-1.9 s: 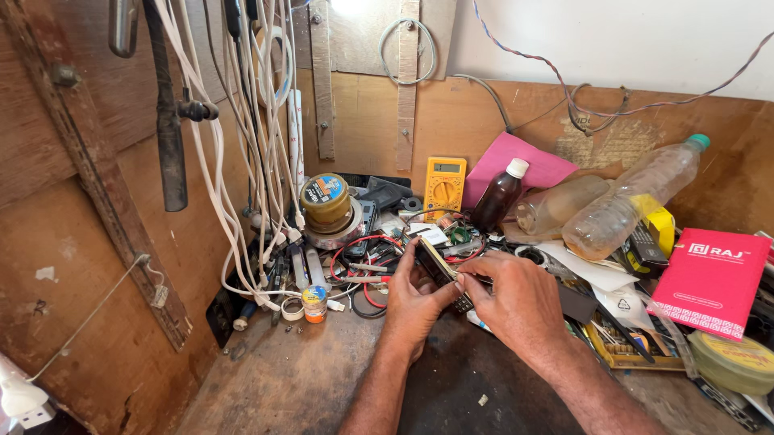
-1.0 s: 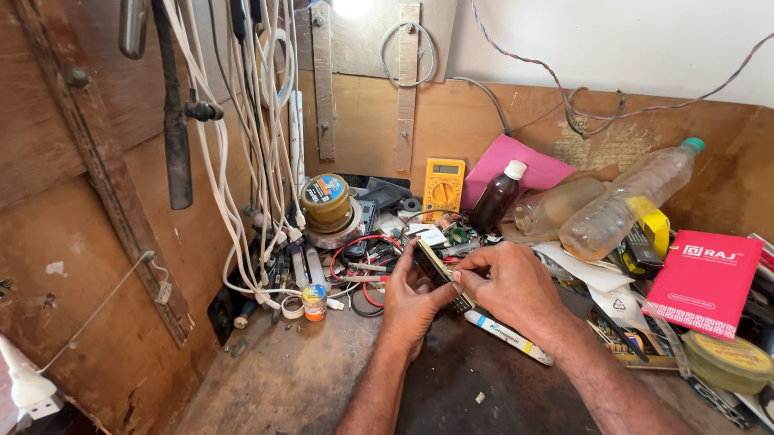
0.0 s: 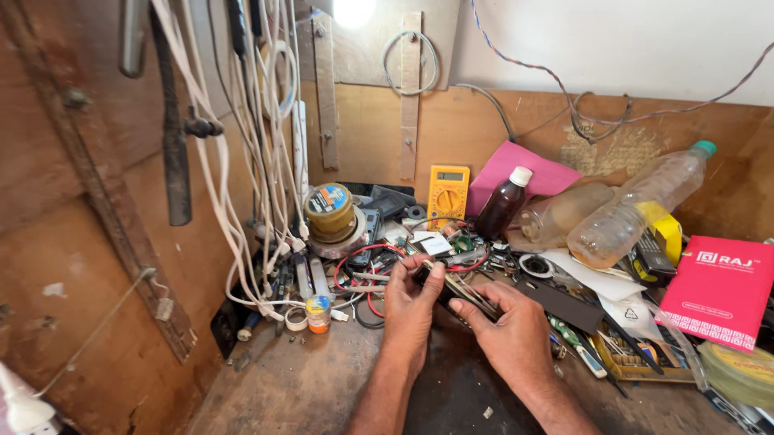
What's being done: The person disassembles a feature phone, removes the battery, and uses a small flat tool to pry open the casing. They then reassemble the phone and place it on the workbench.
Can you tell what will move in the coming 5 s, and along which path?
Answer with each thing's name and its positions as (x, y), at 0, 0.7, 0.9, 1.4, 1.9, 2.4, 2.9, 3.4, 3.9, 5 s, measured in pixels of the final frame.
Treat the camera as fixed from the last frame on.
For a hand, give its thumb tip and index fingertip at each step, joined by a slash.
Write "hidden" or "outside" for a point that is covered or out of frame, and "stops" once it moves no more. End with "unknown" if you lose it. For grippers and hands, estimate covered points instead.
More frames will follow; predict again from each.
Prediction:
beige feature phone body with circuit board: (460, 292) (453, 294) (452, 292) (447, 287) (465, 289) (454, 287) (442, 277) (453, 279) (456, 283) (462, 283)
black phone front cover with keypad: (450, 297) (447, 303) (445, 302) (441, 298) (460, 295) (448, 295) (440, 286) (449, 286) (452, 290) (456, 291)
small flat metal pry tool: (473, 296) (475, 297) (475, 295) (468, 283) (493, 300) (491, 306) (488, 312) (499, 301) (507, 308) (498, 303)
left hand: (439, 266)/(429, 257) (440, 274)/(432, 272) (439, 272)/(432, 271) (438, 272)/(435, 273) (434, 264)/(431, 259) (430, 266)/(422, 250) (451, 276)/(419, 249) (460, 280)/(422, 245) (454, 273)/(426, 249) (460, 277)/(434, 247)
right hand: (454, 303)/(467, 292) (455, 300)/(476, 305) (451, 304)/(470, 299) (446, 297)/(465, 294) (466, 308)/(484, 299) (464, 303)/(472, 294) (511, 283)/(492, 277) (495, 303)/(493, 306) (488, 303)/(491, 298) (486, 303)/(491, 303)

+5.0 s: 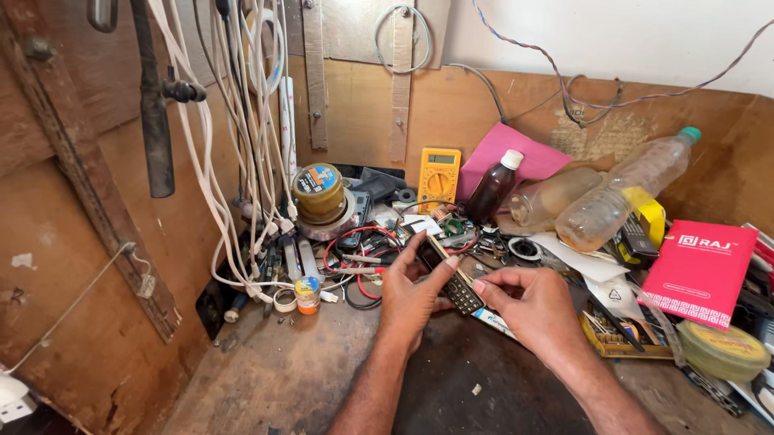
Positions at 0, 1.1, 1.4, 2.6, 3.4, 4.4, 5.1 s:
beige feature phone body with circuit board: (453, 268) (461, 268) (463, 270) (460, 266) (472, 284) (452, 285) (455, 284)
black phone front cover with keypad: (447, 275) (446, 277) (447, 276) (427, 286) (436, 302) (393, 295) (393, 295)
small flat metal pry tool: (489, 288) hidden hidden (499, 285) hidden (508, 298) hidden
left hand: (453, 261)/(427, 232) (456, 282)/(425, 234) (456, 278)/(430, 235) (447, 272)/(440, 251) (448, 276)/(431, 242) (453, 299)/(450, 273) (457, 300)/(457, 273)
right hand: (477, 287)/(481, 288) (489, 281)/(492, 281) (493, 280)/(493, 290) (505, 287)/(513, 286) (486, 296)/(492, 280) (500, 304)/(512, 292) (461, 282)/(456, 249)

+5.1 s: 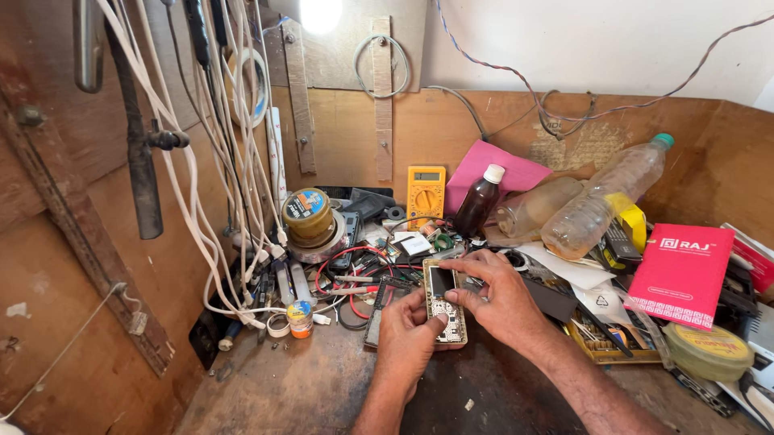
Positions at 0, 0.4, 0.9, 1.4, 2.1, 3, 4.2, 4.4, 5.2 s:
beige feature phone body with circuit board: (445, 301) (445, 304) (443, 311) (439, 312) (442, 312) (442, 315) (447, 314) (446, 313) (342, 300)
left hand: (447, 316)/(446, 289) (448, 317)/(450, 288) (439, 297)/(440, 295) (436, 296)/(447, 295) (436, 298)/(444, 291) (439, 301)/(445, 293) (445, 302)/(454, 291) (443, 302)/(454, 291) (339, 297)/(342, 287)
right hand: (451, 298)/(444, 266) (449, 299)/(443, 266) (449, 304)/(437, 272) (448, 302)/(439, 273) (455, 297)/(450, 298) (455, 300)/(451, 304) (460, 268)/(457, 272) (465, 265)/(458, 272) (405, 306)/(421, 313)

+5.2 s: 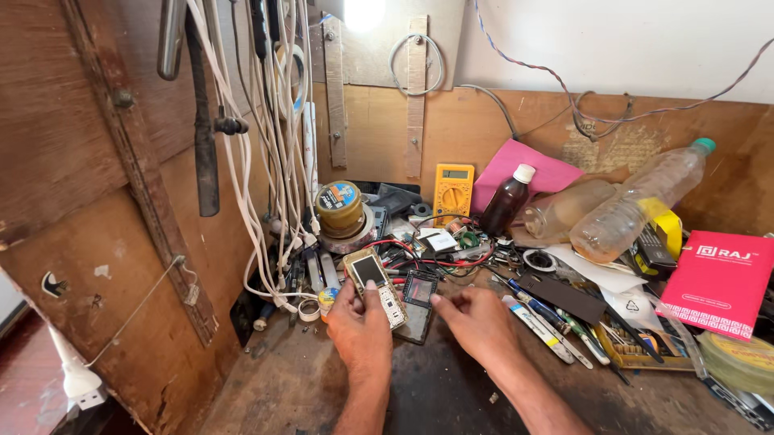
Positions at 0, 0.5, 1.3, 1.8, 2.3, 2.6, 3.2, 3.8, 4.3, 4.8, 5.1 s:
beige feature phone body with circuit board: (374, 289) (392, 292) (460, 286) (459, 286) (441, 269) (441, 273) stops
black phone front cover with keypad: (416, 308) (480, 271) (517, 284) (481, 264) (459, 275) (456, 277) (455, 276) (450, 279) stops
left hand: (371, 285)/(374, 276) (390, 285)/(392, 273) (443, 269)/(455, 267) (440, 275)/(452, 262) (441, 278)/(448, 259) (437, 277)/(448, 260) (438, 277)/(448, 260) (440, 280)/(438, 250) (436, 276)/(438, 249) (434, 277)/(434, 250) (434, 276)/(431, 249)
right hand: (433, 298)/(448, 306) (485, 274)/(486, 274) (536, 281)/(504, 273) (482, 272)/(481, 272) (451, 281)/(466, 262) (449, 286)/(465, 266) (450, 288)/(461, 263) (446, 290)/(450, 265) stops

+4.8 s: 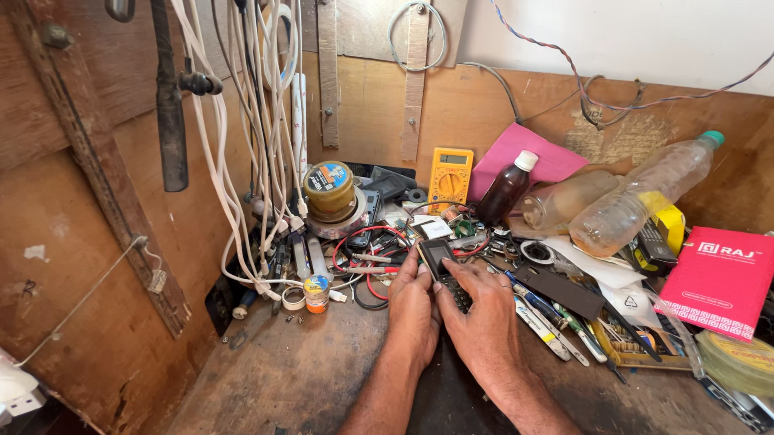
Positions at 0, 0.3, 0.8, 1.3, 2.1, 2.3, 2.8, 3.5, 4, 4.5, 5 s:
beige feature phone body with circuit board: (433, 269) (433, 271) (433, 275) (440, 281) (461, 269) (463, 268) (457, 269) (459, 274) stops
black phone front cover with keypad: (446, 274) (446, 275) (444, 277) (442, 281) (454, 276) (454, 276) (450, 274) (454, 280) (455, 280) stops
left hand: (425, 269)/(427, 240) (426, 267)/(423, 239) (425, 262)/(428, 240) (430, 260)/(428, 242) (441, 262)/(440, 242) (439, 251)/(440, 235) (444, 247)/(438, 237) (450, 254)/(444, 231) (450, 257)/(444, 230) (447, 255)/(439, 241) (443, 254)/(447, 248)
right hand: (442, 289)/(447, 262) (442, 287)/(446, 262) (436, 302)/(442, 266) (473, 281)/(467, 275) (468, 282)/(467, 284) (469, 282)/(472, 285) (467, 287)/(473, 277) (474, 287)/(473, 287) (472, 288)/(474, 285) (457, 298)/(472, 281) (471, 292)/(479, 285)

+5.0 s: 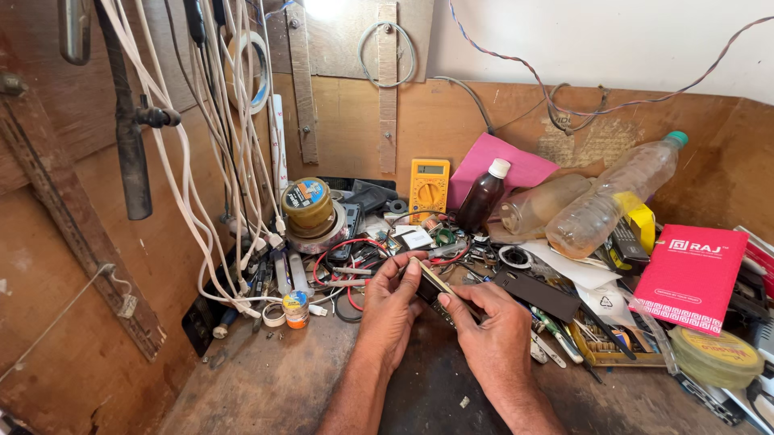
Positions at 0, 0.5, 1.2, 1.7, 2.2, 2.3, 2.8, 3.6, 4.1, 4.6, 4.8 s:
beige feature phone body with circuit board: (437, 283) (449, 287) (432, 291) (442, 294) (444, 286) (445, 287) (447, 288) (434, 280) (461, 286) (454, 283) (454, 283)
black phone front cover with keypad: (433, 294) (441, 298) (429, 299) (439, 300) (444, 282) (445, 282) hidden hidden hidden (454, 277) (454, 277)
left hand: (417, 264)/(422, 257) (419, 270)/(423, 261) (411, 267)/(404, 271) (437, 296)/(434, 286) (431, 288)/(429, 278) (430, 285)/(429, 270) (424, 286)/(426, 272) (412, 271)/(405, 262) (449, 300)/(458, 270) (418, 283)/(430, 265) (416, 284)/(429, 265)
right hand: (445, 300)/(453, 292) (445, 295)/(457, 288) (433, 321)/(434, 294) (446, 303)/(453, 288) (456, 297)/(466, 273) (463, 295)/(468, 277) (472, 295)/(473, 276) (459, 298)/(459, 286) (462, 296)/(467, 269) (471, 295)/(477, 269) (474, 293)/(480, 274)

